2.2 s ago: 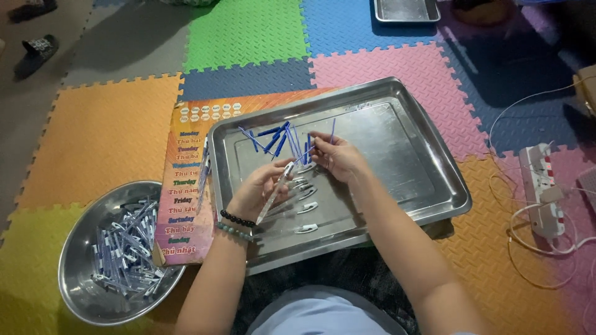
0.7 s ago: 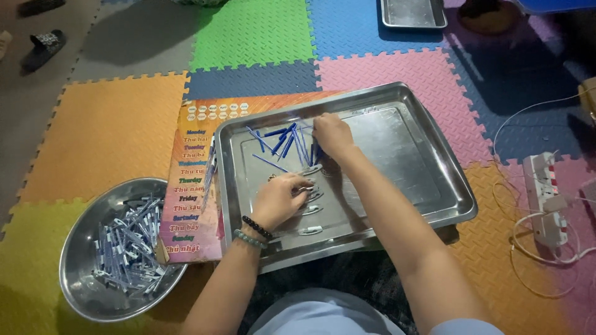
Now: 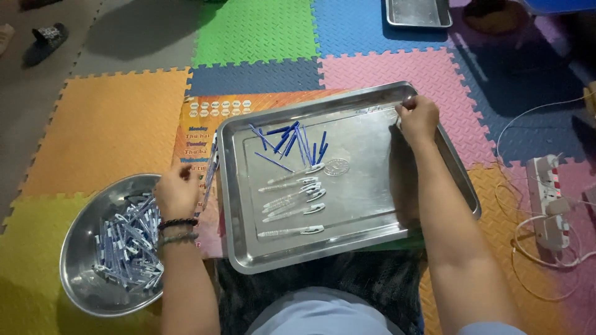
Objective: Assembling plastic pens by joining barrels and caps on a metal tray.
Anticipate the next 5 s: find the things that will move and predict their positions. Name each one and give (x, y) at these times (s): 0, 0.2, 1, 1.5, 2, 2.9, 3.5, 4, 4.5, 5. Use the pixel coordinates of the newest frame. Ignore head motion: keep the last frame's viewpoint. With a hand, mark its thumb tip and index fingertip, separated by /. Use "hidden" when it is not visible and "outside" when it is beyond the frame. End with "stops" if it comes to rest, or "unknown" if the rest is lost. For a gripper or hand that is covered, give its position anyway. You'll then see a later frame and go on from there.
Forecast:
clear pen with white clip: (211, 163) (213, 160) (194, 158) (286, 155) (298, 163) (299, 170) (298, 173) (299, 175) (303, 185) (308, 190)
thin blue rod: (409, 100) (414, 91) (432, 93) (398, 92) (336, 144) (330, 158) (326, 159) (321, 166) (333, 141) hidden
left hand: (195, 175)/(192, 170) (208, 166)/(205, 163) (196, 168)/(194, 165) (289, 152)/(283, 138) (297, 164)/(295, 148) (304, 172)/(299, 159) (303, 174)/(297, 159) (301, 175)/(297, 159) (303, 178)/(303, 161) (309, 185)/(309, 167)
right hand: (399, 108)/(405, 106) (403, 109)/(408, 106) (415, 102)/(416, 102) (371, 102)/(375, 99) (308, 150)/(316, 147) (304, 162)/(310, 160) (302, 168)/(307, 164) (302, 167)/(306, 165) (322, 161)/(322, 147) (313, 148)/(311, 157)

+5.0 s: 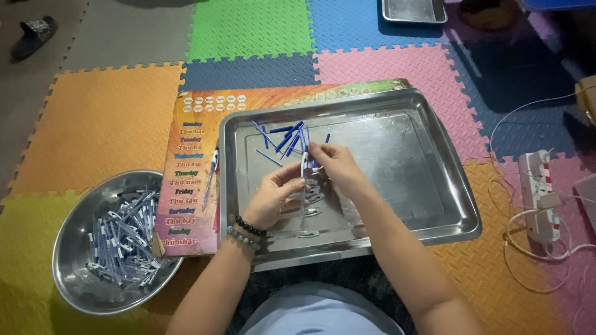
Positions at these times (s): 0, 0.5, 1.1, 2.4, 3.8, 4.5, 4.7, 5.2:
clear pen with white clip: (304, 186) (304, 190) (303, 195) (286, 178) (297, 206) stops
clear pen with white clip: (210, 177) (210, 177) (210, 177) (210, 177) (215, 164) (218, 150) (279, 159) (297, 167)
dark blue pen plunger: (307, 149) (314, 152) (323, 145) (324, 147) (324, 147) (324, 147) (324, 147) hidden
thin blue rod: hidden hidden hidden hidden (410, 119) (422, 115) (417, 112) (327, 145)
left hand: (304, 182)/(305, 163) (306, 187)/(308, 169) (306, 190)/(309, 171) (285, 168)/(291, 165) (215, 169)/(212, 161) (223, 159)/(214, 142) (278, 160)/(277, 143) (299, 171)/(292, 151)
right hand: (309, 144)/(306, 153) (317, 137)/(314, 146) (331, 131)/(324, 132) (301, 165)/(295, 163) (399, 119)/(405, 121) (412, 113)/(412, 114) (405, 110)/(399, 112) (303, 154)/(307, 152)

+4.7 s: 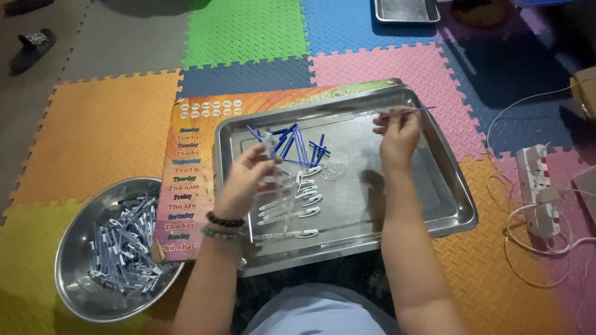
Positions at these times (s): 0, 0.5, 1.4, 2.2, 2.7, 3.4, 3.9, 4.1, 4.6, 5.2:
clear pen with white clip: (273, 160) (292, 169) (291, 170) (298, 182) (300, 191) (296, 193) (284, 180) (284, 190) (284, 196) (285, 181)
thin blue rod: (411, 111) (322, 146) (316, 154) (335, 142) (339, 140) (309, 138) hidden hidden hidden hidden
thin blue rod: hidden hidden hidden hidden hidden hidden hidden (304, 160) (315, 148) (303, 152)
left hand: (274, 162)/(273, 145) (295, 172)/(288, 153) (296, 171)/(287, 154) (302, 178)/(299, 162) (307, 190)/(308, 171) (300, 183)/(299, 158) (287, 169)/(292, 164) (290, 175)/(292, 165) (293, 180)/(292, 163) (288, 174)/(290, 171)
right hand: (399, 109)/(393, 111) (298, 155)/(302, 153) (294, 163)/(302, 158) (309, 144)/(308, 149) (314, 145)/(313, 150) (310, 139)/(324, 110) (301, 156)/(291, 164) (309, 148)/(305, 145) (315, 144)/(312, 147) (302, 159)/(301, 164)

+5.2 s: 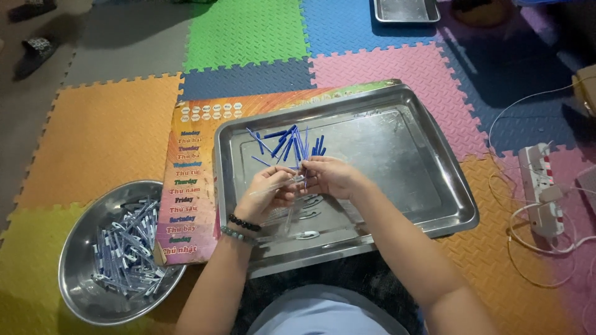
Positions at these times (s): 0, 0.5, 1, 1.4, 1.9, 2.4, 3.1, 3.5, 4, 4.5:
thin blue rod: (305, 154) (324, 172) (343, 192) (360, 209) (421, 166) (448, 162) (433, 150) (413, 144) (385, 141) (380, 128)
bunch of clear pens with white clips: hidden hidden hidden hidden hidden (131, 202) (113, 198) (81, 175) (250, 141) (260, 139)
left hand: (291, 175)/(293, 173) (279, 179)/(280, 174) (294, 213)/(300, 194) (104, 217)/(87, 208) (133, 217)/(128, 243) (178, 187)/(125, 184) (131, 209)/(120, 214) (106, 199)/(94, 188) (248, 168)/(236, 156) (269, 162)/(242, 151)
right hand: (304, 160)/(303, 165) (373, 112)/(368, 113) (378, 145)/(373, 145) (362, 217)/(360, 213) (425, 171)/(426, 165) (450, 170)/(454, 163) (434, 160)/(440, 152) (414, 157)/(419, 151) (387, 154)/(390, 150) (369, 167)/(370, 166)

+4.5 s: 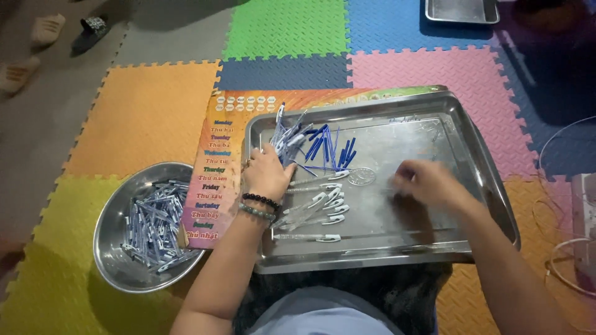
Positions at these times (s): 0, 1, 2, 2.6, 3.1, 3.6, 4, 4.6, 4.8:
thin blue rod: (414, 141) (405, 111) (377, 113) (363, 143) (352, 155) (351, 159) (342, 169) (349, 161) (338, 182)
bunch of clear pens with white clips: (285, 141) (283, 154) (261, 153) stops
clear pen with white clip: hidden (273, 116) (311, 159) (317, 171) (320, 175) stops
left hand: (293, 165)/(266, 152) (293, 147)/(286, 135) (310, 148)/(306, 138) (316, 166)/(319, 153) stops
right hand: (398, 182)/(399, 181) (410, 123)/(412, 121) (365, 124)/(362, 122) (336, 153)/(341, 150) (325, 164)/(330, 159) (322, 165)/(329, 161) (323, 166)/(324, 164) (321, 163)/(328, 161) (320, 167)/(322, 169)

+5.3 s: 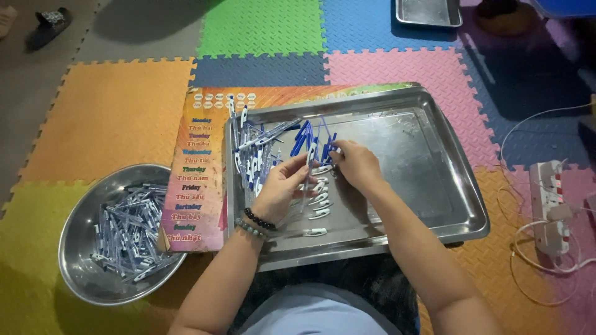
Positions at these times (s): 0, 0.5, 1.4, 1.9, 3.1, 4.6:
clear pen with white clip: (307, 175) (312, 180) (309, 201) (305, 188) (290, 194) hidden
dark blue pen plunger: hidden (329, 145) (353, 132) hidden hidden hidden
thin blue rod: hidden hidden hidden hidden (428, 108) (338, 135)
clear pen with white clip: hidden hidden hidden hidden (221, 141) (297, 161)
left hand: (307, 166)/(310, 154) (316, 174)/(319, 161) (314, 193)/(322, 168) (309, 175)/(310, 162) (234, 160)/(227, 147) (298, 160)/(292, 138)
right hand: (333, 153)/(335, 145) (327, 143)/(329, 151) (364, 118)/(360, 123) (318, 150)/(320, 159) (420, 106)/(417, 111) (321, 147)/(322, 146)

